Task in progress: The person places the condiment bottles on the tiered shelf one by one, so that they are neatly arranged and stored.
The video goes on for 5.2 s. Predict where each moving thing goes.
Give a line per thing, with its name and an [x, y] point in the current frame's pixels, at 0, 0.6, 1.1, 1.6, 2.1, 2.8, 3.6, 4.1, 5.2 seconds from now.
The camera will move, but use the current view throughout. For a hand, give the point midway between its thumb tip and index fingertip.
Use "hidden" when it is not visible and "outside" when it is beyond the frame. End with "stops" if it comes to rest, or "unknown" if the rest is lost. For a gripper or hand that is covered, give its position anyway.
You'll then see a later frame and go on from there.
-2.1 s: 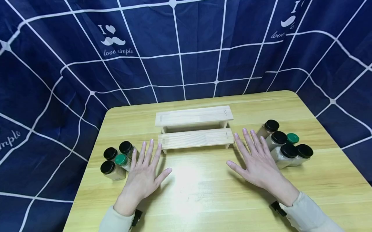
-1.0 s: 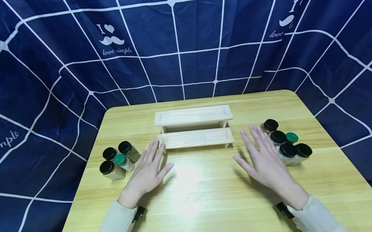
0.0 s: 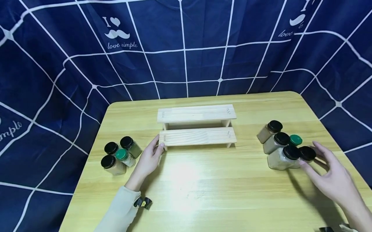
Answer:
black-lidded glass jar of whitish powder: [304, 156] [303, 156] [304, 158] [325, 146] [282, 126] [210, 114] [172, 108] [167, 108] [166, 108]
right hand: [314, 151] [305, 160] [310, 159] [332, 142] [289, 125] [214, 111] [173, 104] [168, 104] [214, 119]

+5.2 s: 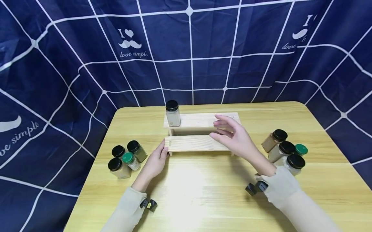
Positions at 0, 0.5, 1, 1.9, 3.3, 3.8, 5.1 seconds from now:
large black-lidded glass jar of pale grains: [291, 165] [291, 165] [291, 165] [288, 167] [234, 127] [210, 110] [190, 111]
right hand: [219, 125] [260, 137] [300, 155] [291, 170] [236, 128] [210, 111] [192, 110]

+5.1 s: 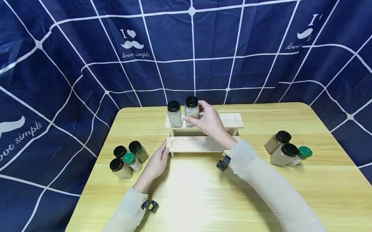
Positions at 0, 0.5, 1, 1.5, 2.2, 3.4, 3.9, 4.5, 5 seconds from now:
small green-capped spice bottle: [301, 155] [301, 155] [301, 155] [301, 155] [301, 156] [295, 126] [250, 115] [216, 112] [209, 112]
right hand: [194, 110] [218, 113] [266, 120] [310, 133] [305, 157] [300, 127] [254, 115] [219, 110] [212, 111]

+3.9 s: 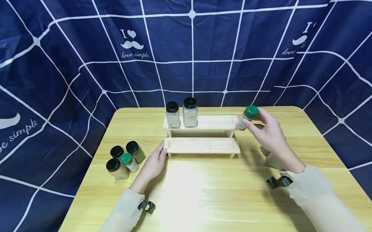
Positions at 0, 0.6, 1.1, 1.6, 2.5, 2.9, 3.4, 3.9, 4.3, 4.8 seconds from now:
small green-capped spice bottle: [248, 117] [214, 114] [207, 114] stops
black-lidded glass jar of gray powder: [273, 161] [273, 161] [273, 161] [273, 161] [273, 161] [273, 161] [282, 156] [278, 156] [270, 144] [243, 122]
right hand: [251, 117] [217, 111] [210, 113] [217, 112] [286, 131] [291, 147] [286, 157] [285, 155] [277, 144] [249, 120]

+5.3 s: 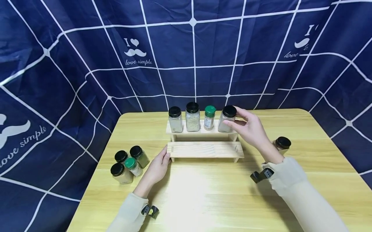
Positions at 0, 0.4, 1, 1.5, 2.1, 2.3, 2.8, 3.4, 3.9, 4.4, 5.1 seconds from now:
black-lidded glass jar of brown powder: [281, 145] [281, 145] [281, 145] [281, 145] [278, 147] [278, 148] [276, 147] [265, 129] [249, 118] [241, 118] [239, 118]
right hand: [232, 115] [228, 115] [255, 110] [295, 123] [285, 149] [283, 150] [282, 149] [271, 130] [254, 119] [244, 118] [243, 119]

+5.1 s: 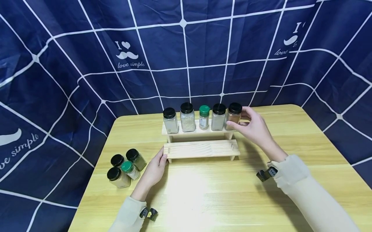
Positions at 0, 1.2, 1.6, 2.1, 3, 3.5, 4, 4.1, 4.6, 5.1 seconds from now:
black-lidded glass jar of tan powder: [119, 179] [119, 179] [119, 179] [119, 179] [119, 179] [118, 178] [114, 178] [112, 176] [113, 166] [139, 155]
left hand: [170, 151] [170, 151] [171, 151] [169, 156] [120, 177] [126, 176] [122, 176] [120, 176] [121, 166] [147, 154]
right hand: [237, 117] [244, 144] [242, 144] stops

